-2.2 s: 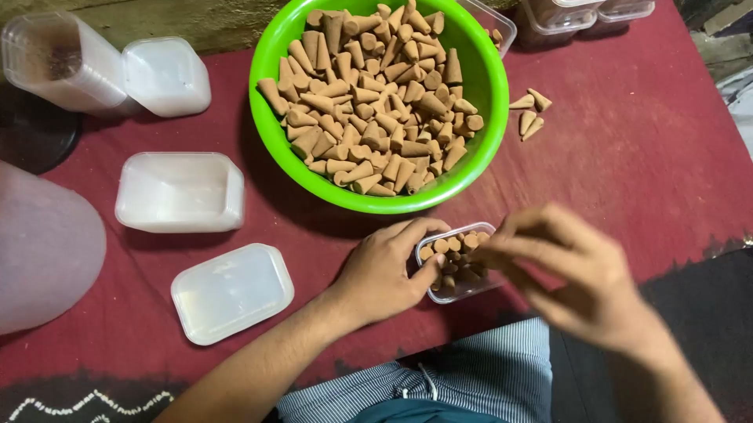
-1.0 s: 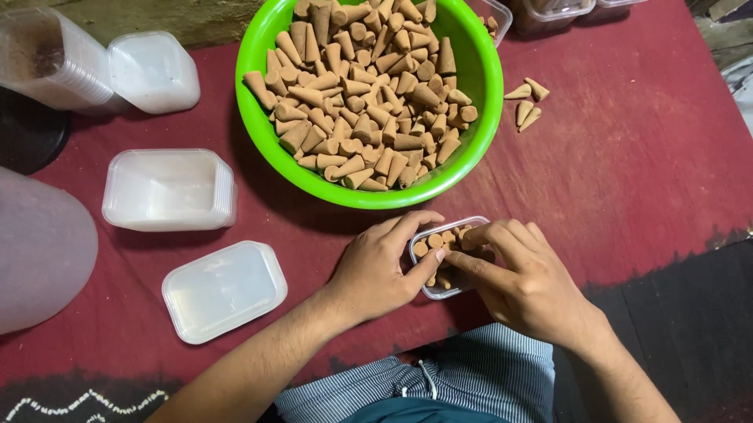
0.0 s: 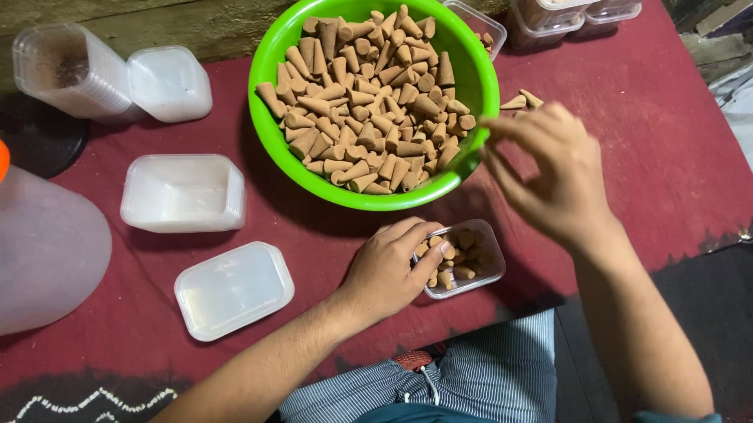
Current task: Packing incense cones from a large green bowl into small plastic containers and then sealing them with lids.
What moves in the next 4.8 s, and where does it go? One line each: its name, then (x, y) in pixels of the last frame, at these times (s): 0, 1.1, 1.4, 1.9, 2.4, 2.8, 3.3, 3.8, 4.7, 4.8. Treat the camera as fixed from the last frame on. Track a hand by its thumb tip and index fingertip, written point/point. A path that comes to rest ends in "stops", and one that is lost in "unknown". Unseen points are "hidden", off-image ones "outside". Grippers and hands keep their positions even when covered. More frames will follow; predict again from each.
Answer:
brown incense cone: hidden hidden hidden hidden hidden (395, 33) (491, 200) (471, 258) (463, 261) (463, 261)
right hand: (485, 153)/(478, 128) (419, 50)/(428, 28) (441, 61)/(425, 22) (445, 60)/(438, 23) (418, 33)/(375, 5) (424, 33)/(416, 39) (492, 208)/(496, 195) (469, 270)/(474, 267) (475, 269)/(473, 277) (476, 270)/(471, 275)

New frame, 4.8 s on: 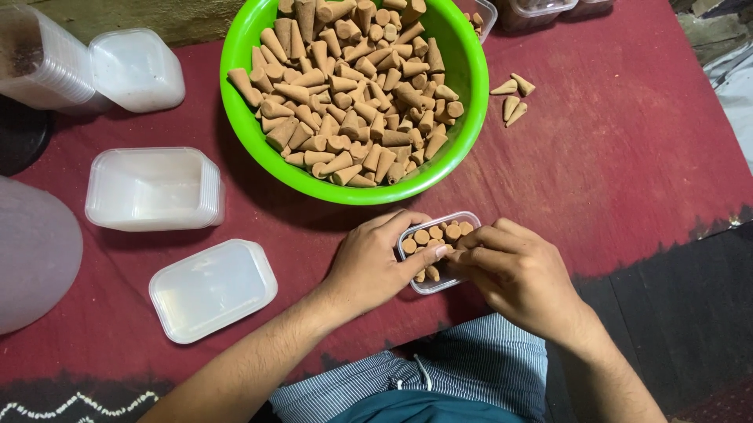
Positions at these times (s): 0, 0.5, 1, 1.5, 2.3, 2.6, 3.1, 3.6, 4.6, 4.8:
brown incense cone: hidden hidden (417, 145) (441, 169) (461, 238) (458, 242) (460, 241) (452, 252) hidden hidden
right hand: (465, 262)/(459, 269) (470, 151)/(462, 128) (422, 144)/(419, 144) (451, 187)/(448, 171) (471, 251)/(463, 239) (466, 255)/(464, 246) (458, 257)/(471, 248) (458, 272)/(452, 248) (386, 107)/(380, 95) (388, 111)/(383, 96)

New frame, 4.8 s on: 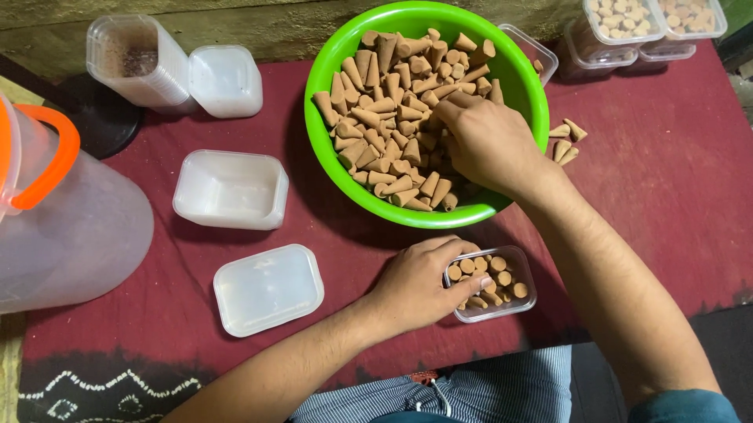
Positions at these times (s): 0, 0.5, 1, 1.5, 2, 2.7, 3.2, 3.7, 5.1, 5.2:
brown incense cone: hidden (458, 126) (522, 285) (509, 278) (521, 290) hidden hidden hidden hidden hidden
brown incense cone: hidden hidden hidden hidden hidden hidden (398, 124) (505, 283) (501, 276) (504, 274)
left hand: (478, 280)/(480, 254) (485, 281)/(477, 255) (490, 280)/(481, 256) (491, 280)/(481, 256) (488, 279)/(480, 255) (475, 284)/(479, 258) (485, 282)/(445, 277) (488, 279)/(484, 254) stops
right hand: (448, 141)/(444, 128) (456, 130)/(452, 117) (544, 299)/(532, 280) (520, 305)/(504, 289) (526, 307)/(524, 291) (412, 169)/(403, 136) (394, 130)/(396, 125) (527, 294)/(529, 273) (516, 292)/(508, 277) (526, 290)/(514, 261)

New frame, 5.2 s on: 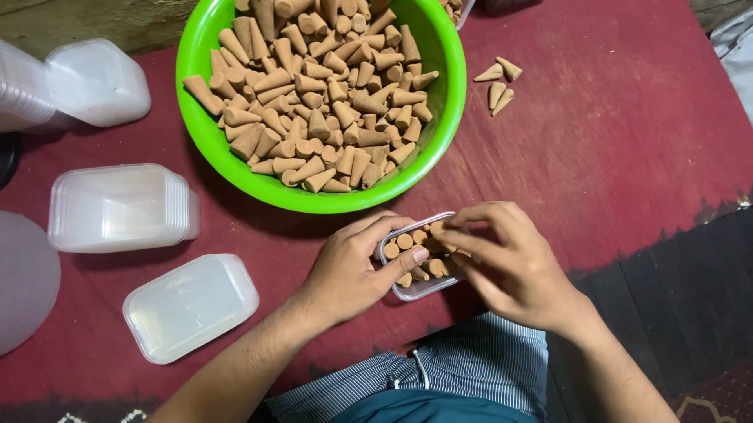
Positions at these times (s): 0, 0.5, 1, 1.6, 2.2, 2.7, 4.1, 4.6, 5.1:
brown incense cone: hidden hidden hidden (334, 167) (448, 240) (437, 266) hidden hidden hidden
left hand: (422, 254)/(418, 226) (417, 260)/(417, 223) (408, 262)/(413, 224) (418, 258)/(384, 262) (413, 257)/(414, 225) (414, 257)/(417, 220) (420, 277)/(411, 229) (406, 258)/(417, 232) (402, 247)/(410, 229)
right hand: (459, 256)/(439, 229) (424, 257)/(434, 256) (436, 240)/(446, 225) (337, 171)/(344, 159) (460, 245)/(467, 232) (440, 273)/(439, 275) (437, 286)/(442, 277) unknown

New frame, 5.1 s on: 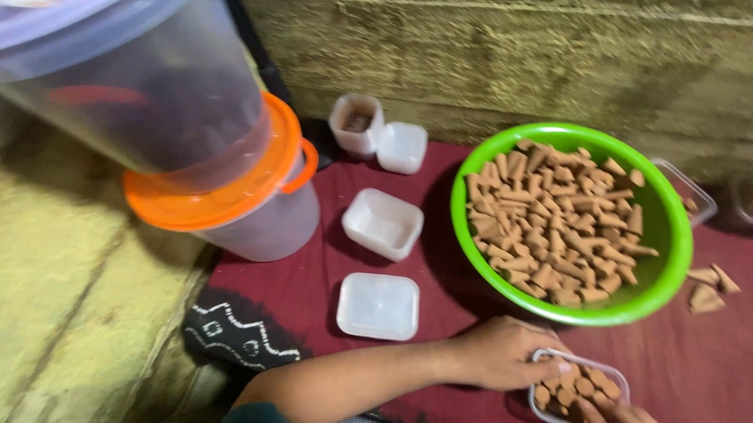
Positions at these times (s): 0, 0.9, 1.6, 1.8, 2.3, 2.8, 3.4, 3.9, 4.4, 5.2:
small clear plastic container of incense cones: (578, 390) (584, 396) (587, 387) (583, 385) (585, 391) (581, 395) (582, 406) (574, 406) (583, 407) (581, 402)
pale tan incense cone: (708, 305) (708, 305) (708, 305) (708, 305) (708, 305) (708, 305) (708, 305) (708, 305) (708, 305) outside
left hand: (567, 368)/(572, 358) (576, 422)/(571, 408) (580, 414)/(578, 392) (565, 405)/(576, 388) (561, 407)/(580, 407) (571, 394)/(592, 396) (582, 401)/(597, 395) (587, 422)/(614, 421) outside outside/(599, 421)

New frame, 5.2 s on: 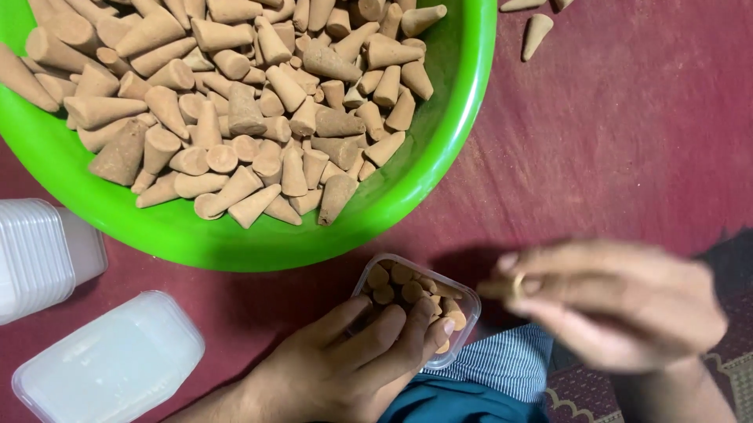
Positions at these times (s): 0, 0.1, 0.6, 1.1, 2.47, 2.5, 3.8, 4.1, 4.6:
pale tan incense cone: (501, 288) (475, 307) (444, 303) (448, 304) hidden hidden hidden hidden hidden
pale tan incense cone: (537, 34) (537, 34) (537, 34) (537, 34) (472, 282) (466, 285) hidden hidden hidden
left hand: (415, 356)/(442, 319) (424, 354)/(442, 319) (447, 344)/(440, 320) (452, 360)/(445, 317) (422, 359)/(447, 313) (423, 358)/(451, 312) (420, 367)/(449, 321) (419, 355)/(436, 318) (430, 351)/(443, 305)
right hand: (512, 294)/(531, 285) (488, 322)/(498, 307) (459, 325)/(452, 312) (470, 347)/(458, 309) (485, 305)/(506, 295) (478, 306)/(497, 296) (498, 282)/(467, 249) (512, 70)/(530, 5) (536, 54)/outside

